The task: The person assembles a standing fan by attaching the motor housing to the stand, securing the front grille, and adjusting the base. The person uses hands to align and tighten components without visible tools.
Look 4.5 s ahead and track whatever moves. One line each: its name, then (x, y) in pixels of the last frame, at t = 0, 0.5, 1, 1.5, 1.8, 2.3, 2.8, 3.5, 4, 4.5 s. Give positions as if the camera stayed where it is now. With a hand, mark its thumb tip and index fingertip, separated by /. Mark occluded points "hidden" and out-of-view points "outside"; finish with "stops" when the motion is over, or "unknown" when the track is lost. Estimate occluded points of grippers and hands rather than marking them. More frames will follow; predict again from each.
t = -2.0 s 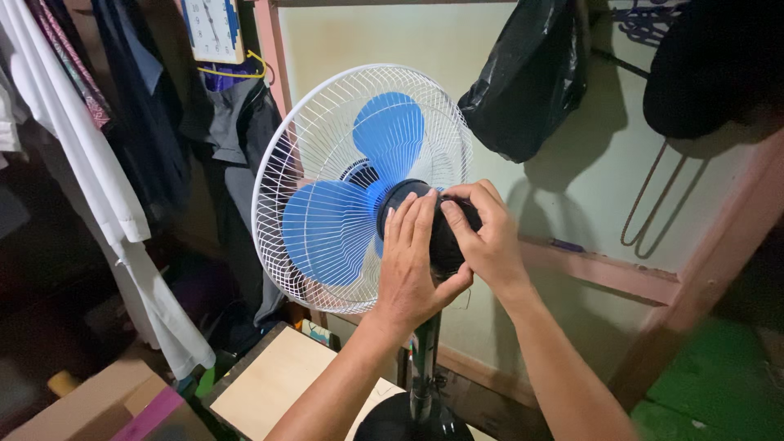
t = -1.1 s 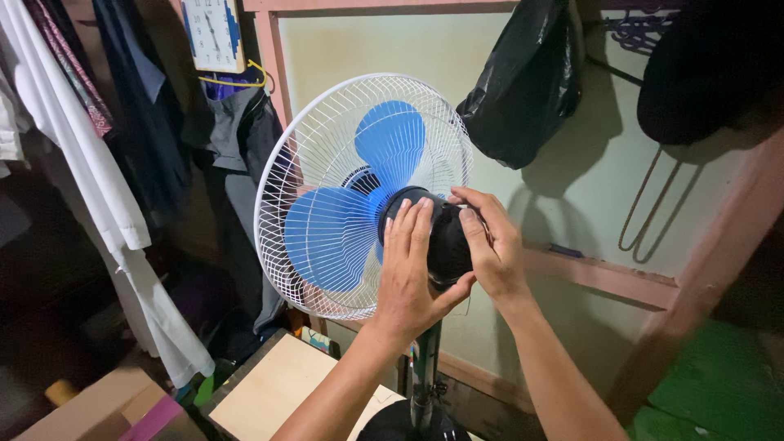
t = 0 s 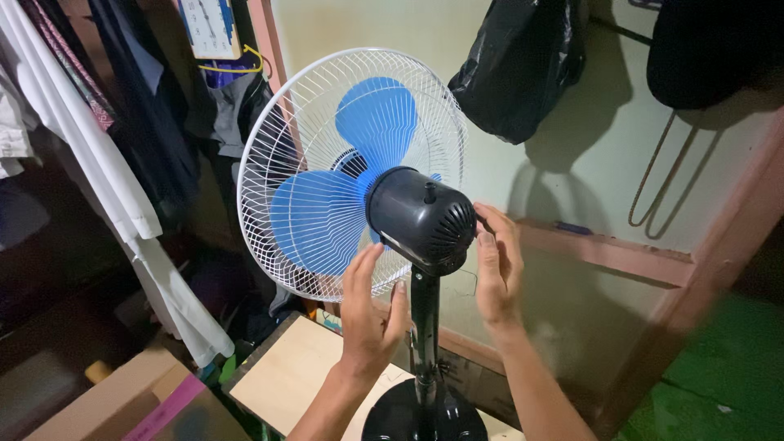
standing fan with blue blades: (386, 205) (386, 205) (386, 205) (389, 203) (388, 206) (386, 205) (383, 201) (372, 204) stops
left hand: (398, 284)/(376, 246) (401, 291)/(393, 270) (405, 278)/(403, 260) (408, 288)/(409, 276) (398, 279)/(403, 266) (393, 247)/(414, 249) (401, 235)/(415, 237) (395, 240)/(412, 238) (393, 243)/(408, 241) (390, 241)/(401, 241)
right hand: (487, 233)/(478, 206) (472, 260)/(457, 241) (424, 285)/(437, 264) (423, 281)/(422, 258) (422, 284)/(421, 260) (421, 281)/(418, 260) (421, 278)/(413, 259) (413, 272)/(400, 256) (412, 276)/(395, 260) (409, 278)/(416, 278)

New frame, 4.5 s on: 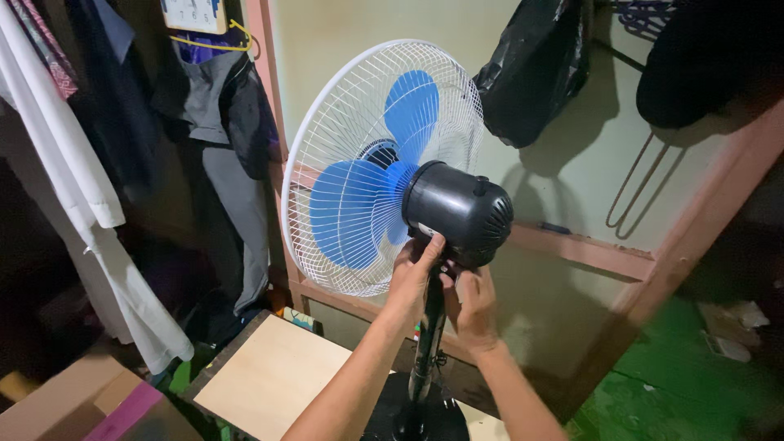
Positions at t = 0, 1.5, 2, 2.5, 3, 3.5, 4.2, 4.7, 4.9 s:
right hand: (445, 276)/(452, 277) (429, 262)/(444, 268) (436, 270)/(447, 266) (443, 276)/(448, 264) (441, 273)/(447, 256) (454, 281)/(456, 271) (444, 265)/(435, 287) (440, 269)/(442, 280) (436, 270)/(443, 286)

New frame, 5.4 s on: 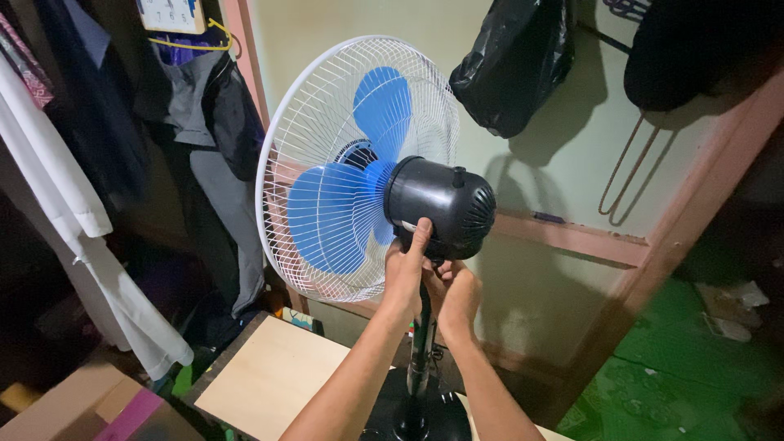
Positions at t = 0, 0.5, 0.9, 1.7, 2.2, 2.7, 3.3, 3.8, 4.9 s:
left hand: (424, 224)/(425, 237) (421, 224)/(427, 230) (424, 225)/(427, 227) (442, 230)/(430, 227) stops
right hand: (441, 264)/(439, 278) (427, 261)/(437, 262) (454, 248)/(508, 207) (473, 249)/(496, 201) (470, 253)/(503, 205) (465, 277)/(474, 268) (434, 276)/(443, 261) (439, 271)/(449, 266) (438, 264)/(444, 275)

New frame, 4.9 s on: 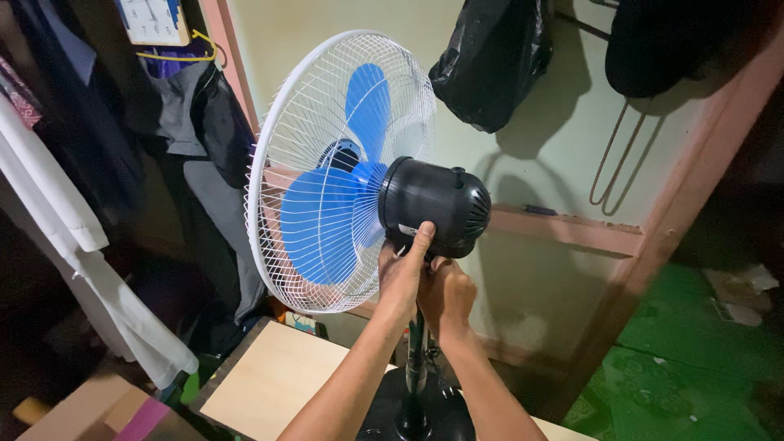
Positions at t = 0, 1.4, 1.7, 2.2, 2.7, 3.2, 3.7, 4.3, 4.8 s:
right hand: (426, 264)/(433, 275) (431, 274)/(433, 267) (430, 272)/(432, 266) (424, 273)/(429, 260) (418, 269)/(427, 256) (418, 269)/(430, 255) stops

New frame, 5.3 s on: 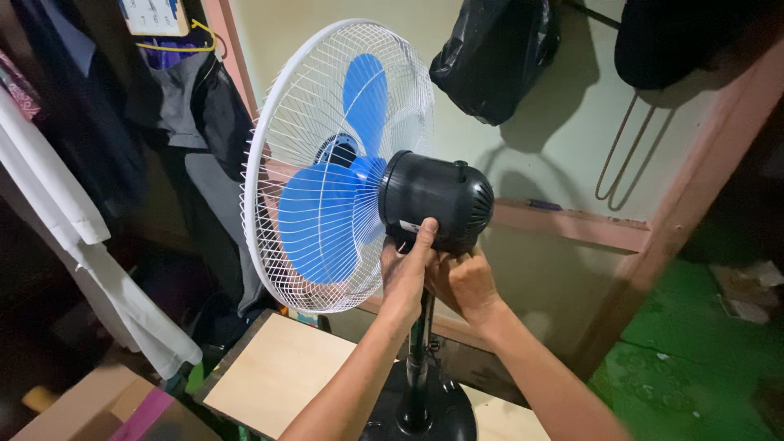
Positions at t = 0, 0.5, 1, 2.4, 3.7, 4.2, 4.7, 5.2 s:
right hand: (427, 263)/(437, 259) (424, 260)/(437, 259) (420, 258)/(438, 261) (428, 254)/(439, 272) (419, 260)/(436, 272) (431, 272)/(451, 282) (467, 215)/(499, 182) (439, 204)/(455, 164)

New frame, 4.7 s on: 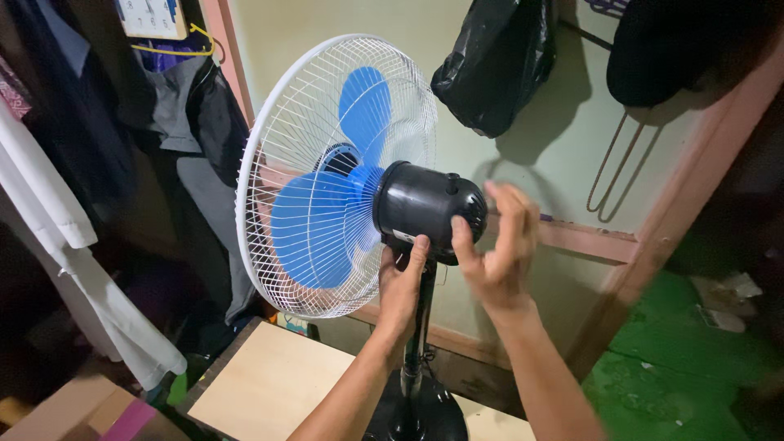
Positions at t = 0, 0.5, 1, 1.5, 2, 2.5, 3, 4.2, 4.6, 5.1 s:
left hand: (422, 240)/(413, 233) (423, 243)/(411, 233) (425, 244)/(413, 235) (426, 244)/(413, 237) (427, 244)/(414, 237) (431, 245)/(418, 235) (429, 248)/(418, 237) (428, 302)/(407, 281) (430, 311)/(414, 282) (430, 315)/(422, 283)
right hand: (460, 221)/(491, 190) (433, 210)/(449, 172) (440, 205)/(451, 176) (441, 204)/(450, 180) (445, 203)/(451, 178) (450, 203)/(454, 185) (449, 204)/(456, 181) (471, 278)/(489, 247) (449, 309)/(454, 285) (409, 335)/(433, 297)

